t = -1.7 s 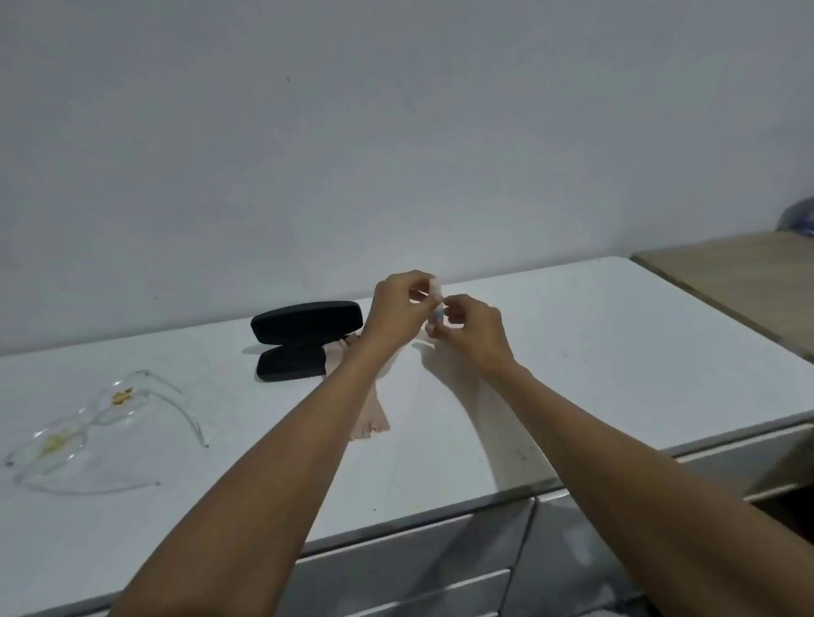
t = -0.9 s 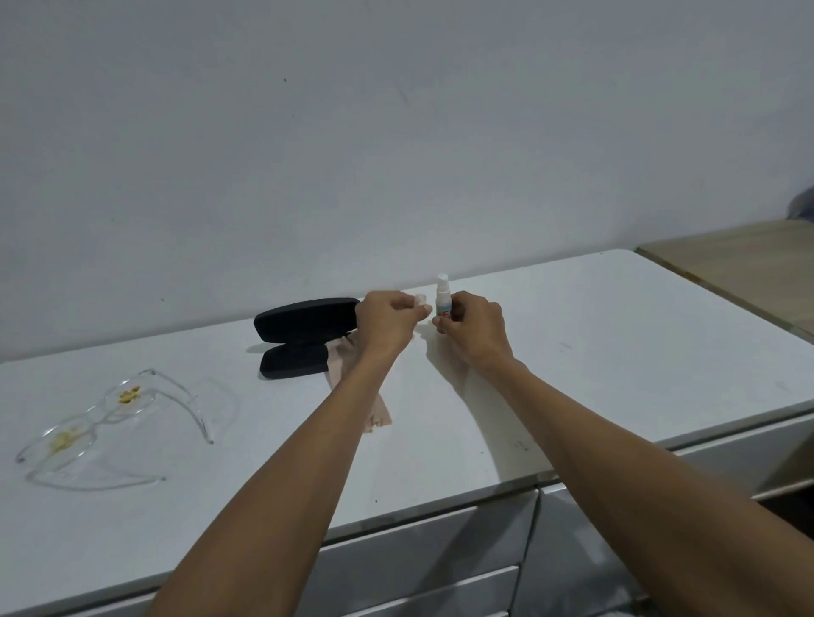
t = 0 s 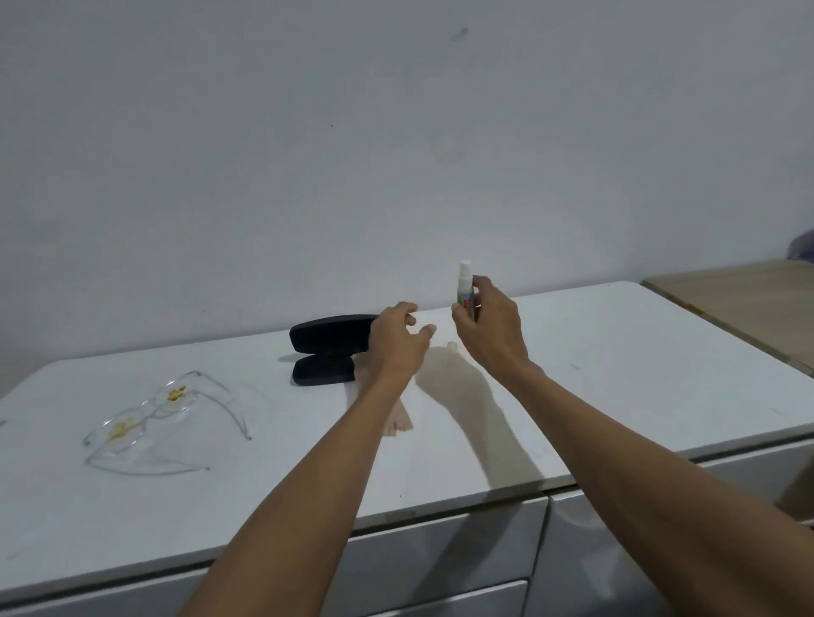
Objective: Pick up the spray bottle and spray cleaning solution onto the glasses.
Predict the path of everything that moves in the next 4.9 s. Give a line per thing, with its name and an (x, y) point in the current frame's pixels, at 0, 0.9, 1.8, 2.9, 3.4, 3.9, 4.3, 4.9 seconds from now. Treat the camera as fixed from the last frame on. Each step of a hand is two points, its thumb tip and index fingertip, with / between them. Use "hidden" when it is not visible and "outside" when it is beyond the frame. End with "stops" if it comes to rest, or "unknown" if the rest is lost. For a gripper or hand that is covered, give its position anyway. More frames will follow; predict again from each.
small spray bottle: (466, 290) (155, 341) (213, 341) (163, 372) (124, 381) (113, 390) (142, 374) (253, 372)
clear-framed glasses: (150, 416) (144, 414) (150, 407) (151, 354) (146, 357) (149, 353) (150, 355) (156, 339)
left hand: (431, 325)/(416, 310) (71, 480)/(101, 445) (77, 431)/(76, 420) (48, 380)/(44, 376) (48, 385)/(45, 380) (51, 384)/(43, 380) (51, 387)/(47, 382) (58, 379)/(48, 373)
right hand: (463, 305)/(463, 291) (169, 364)/(149, 298) (223, 361)/(204, 306) (166, 368)/(151, 337) (131, 379)/(115, 338) (118, 380)/(111, 349) (147, 369)/(138, 329) (251, 346)/(241, 335)

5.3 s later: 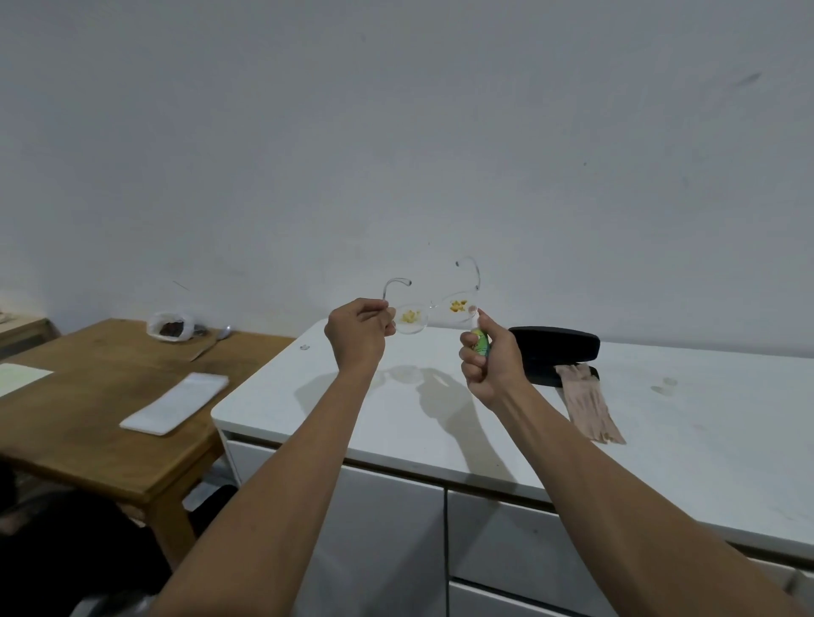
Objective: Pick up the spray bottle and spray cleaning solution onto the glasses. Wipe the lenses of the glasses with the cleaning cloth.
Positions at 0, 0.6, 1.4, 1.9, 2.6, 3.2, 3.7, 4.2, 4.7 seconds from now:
small spray bottle: (480, 337) (435, 344) (679, 360) (733, 404) stops
clear-framed glasses: (434, 309) (437, 309) (468, 329) (500, 338) (479, 344) (471, 344) (480, 337) (489, 336) (501, 338)
pinkish-beige cleaning cloth: (588, 403) (588, 403) (588, 403) (588, 403) (583, 394) (571, 388) (517, 355) stops
left hand: (388, 315)/(386, 311) (392, 316)/(389, 312) (427, 333)/(426, 330) (455, 341)/(456, 338) (437, 347)/(437, 344) (427, 350)/(428, 346) (435, 341)/(437, 339) (442, 337)/(441, 335) (455, 336)/(454, 337)
right hand: (474, 322)/(471, 311) (433, 330)/(425, 327) (666, 355)/(682, 340) (716, 406)/(733, 391) (582, 422)/(572, 416) (565, 379)/(562, 385) (513, 336)/(510, 337) (523, 323)/(512, 330) (526, 338)/(527, 328)

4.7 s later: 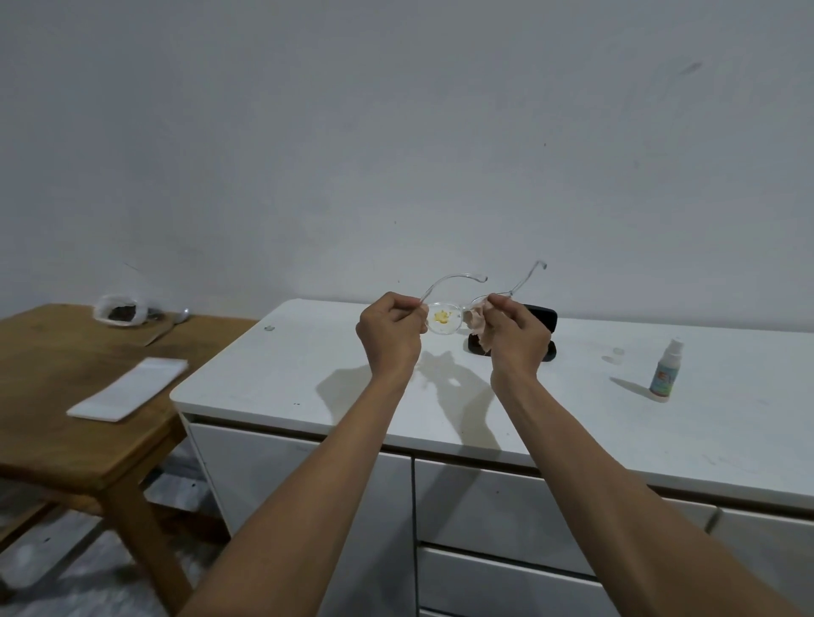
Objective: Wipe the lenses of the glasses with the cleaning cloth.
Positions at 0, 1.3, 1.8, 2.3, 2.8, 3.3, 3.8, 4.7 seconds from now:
clear-framed glasses: (464, 312) (444, 318) (453, 317) (437, 326) (450, 316) (443, 320) (445, 320) (428, 316)
pinkish-beige cleaning cloth: (480, 323) (462, 334) (470, 314) (453, 353) (471, 320) (457, 335) (464, 339) (422, 340)
left hand: (421, 311)/(419, 312) (401, 319)/(399, 319) (408, 318)/(406, 321) (396, 318)/(391, 319) (405, 316)/(401, 321) (399, 318)/(396, 325) (399, 321)/(394, 326) (384, 322)/(383, 330)
right hand: (488, 312)/(489, 302) (465, 320)/(464, 314) (478, 303)/(480, 292) (458, 341)/(456, 339) (479, 311)/(481, 303) (460, 318)/(459, 316) (466, 317)/(474, 323) (429, 330)/(421, 337)

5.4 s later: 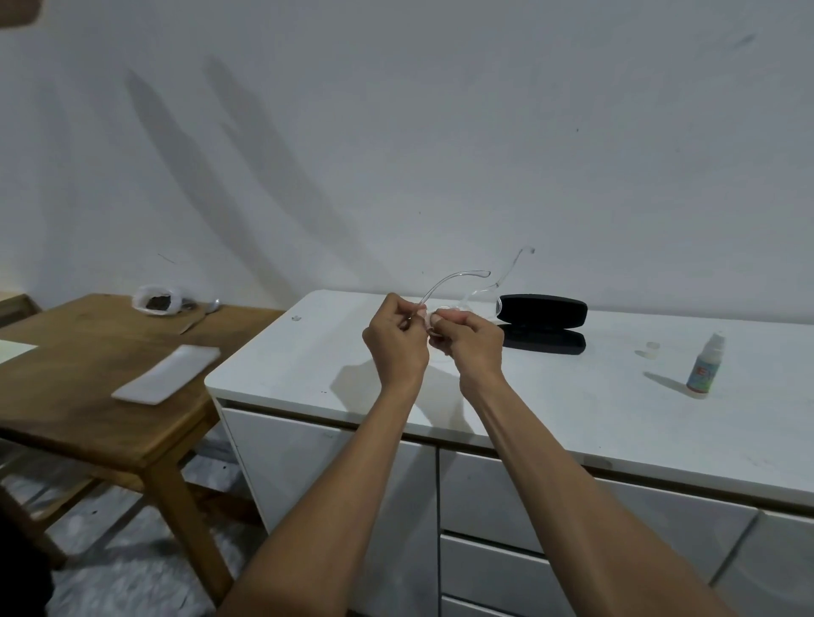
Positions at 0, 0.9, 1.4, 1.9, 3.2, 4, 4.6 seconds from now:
clear-framed glasses: (460, 308) (447, 318) (461, 294) (457, 300) (405, 305) (361, 335) (368, 341)
pinkish-beige cleaning cloth: (434, 324) (427, 343) (445, 306) (438, 324) (453, 323) (467, 318) (478, 315)
left hand: (416, 318)/(416, 322) (404, 321)/(403, 326) (422, 307)/(422, 311) (413, 307)/(409, 314) (368, 311)/(371, 309) (313, 350)/(329, 346) (356, 317)/(364, 293)
right hand: (432, 326)/(433, 322) (424, 343)/(423, 338) (439, 308)/(438, 301) (445, 325)/(439, 322) (464, 314)/(457, 309) (469, 323)/(465, 317) (479, 305)/(475, 311)

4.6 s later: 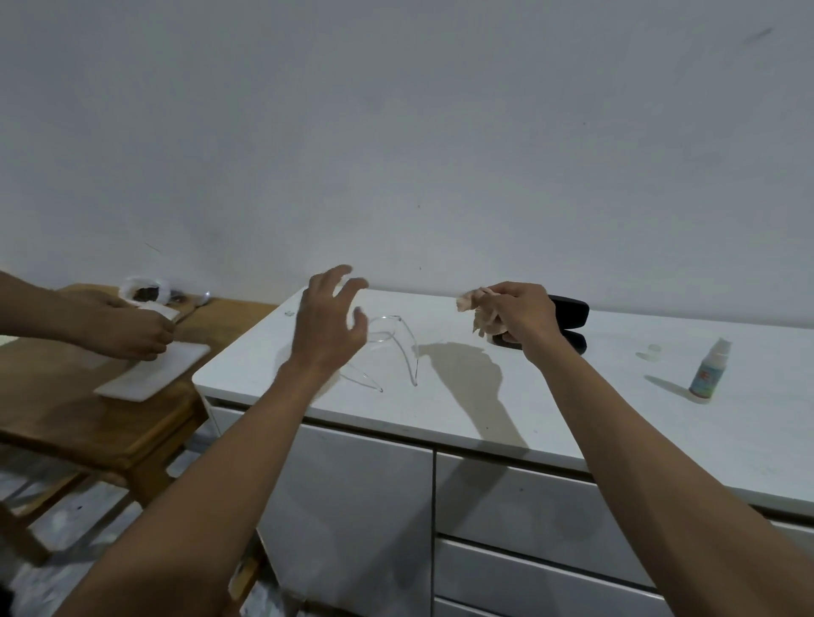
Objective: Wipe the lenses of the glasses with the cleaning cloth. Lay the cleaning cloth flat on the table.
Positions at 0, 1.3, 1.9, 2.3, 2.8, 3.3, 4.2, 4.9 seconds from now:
pinkish-beige cleaning cloth: (482, 313) (545, 309) (533, 331) (533, 324) (536, 333) (527, 352) (521, 395) (522, 393)
left hand: (354, 313)/(363, 288) (522, 274)/(521, 271) (564, 278)/(540, 284) (528, 298)/(512, 296) (512, 285)/(498, 286) (487, 345)/(495, 340) (498, 366)/(497, 360) (515, 401)/(495, 365)
right hand: (484, 302)/(479, 308) (561, 296)/(569, 300) (544, 281)/(542, 277) (563, 284)/(572, 285) (579, 287)/(603, 290) (581, 338)/(571, 339) (571, 366)/(544, 361) (532, 413)/(530, 373)

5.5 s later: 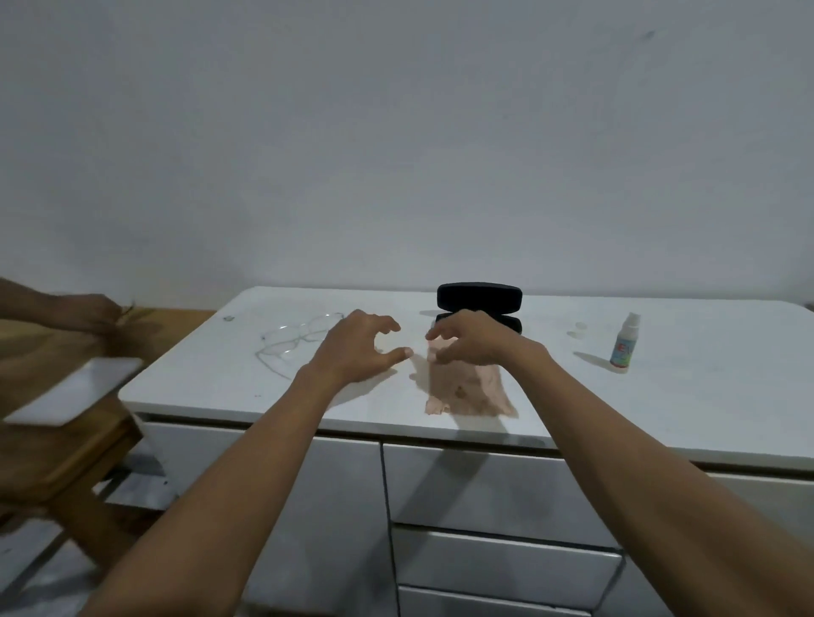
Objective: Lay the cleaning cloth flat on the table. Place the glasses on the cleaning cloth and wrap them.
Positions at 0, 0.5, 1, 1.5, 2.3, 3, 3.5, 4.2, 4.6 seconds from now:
clear-framed glasses: (301, 336) (301, 336) (321, 333) (424, 326) (472, 365) (466, 370) stops
left hand: (411, 350)/(397, 330) (272, 372)/(293, 356) (281, 324)/(284, 317) (388, 300)/(390, 293) (432, 343)/(433, 328) (433, 340)/(435, 337) (433, 345)/(434, 342) (407, 343)/(432, 348) (410, 373)/(411, 366)
right hand: (430, 360)/(428, 338) (372, 351)/(352, 348) (372, 313)/(360, 310) (479, 287)/(471, 281) (531, 327)/(512, 317) (502, 342)/(499, 341) (508, 344)/(503, 345) (520, 347)/(499, 348) (538, 370)/(531, 366)

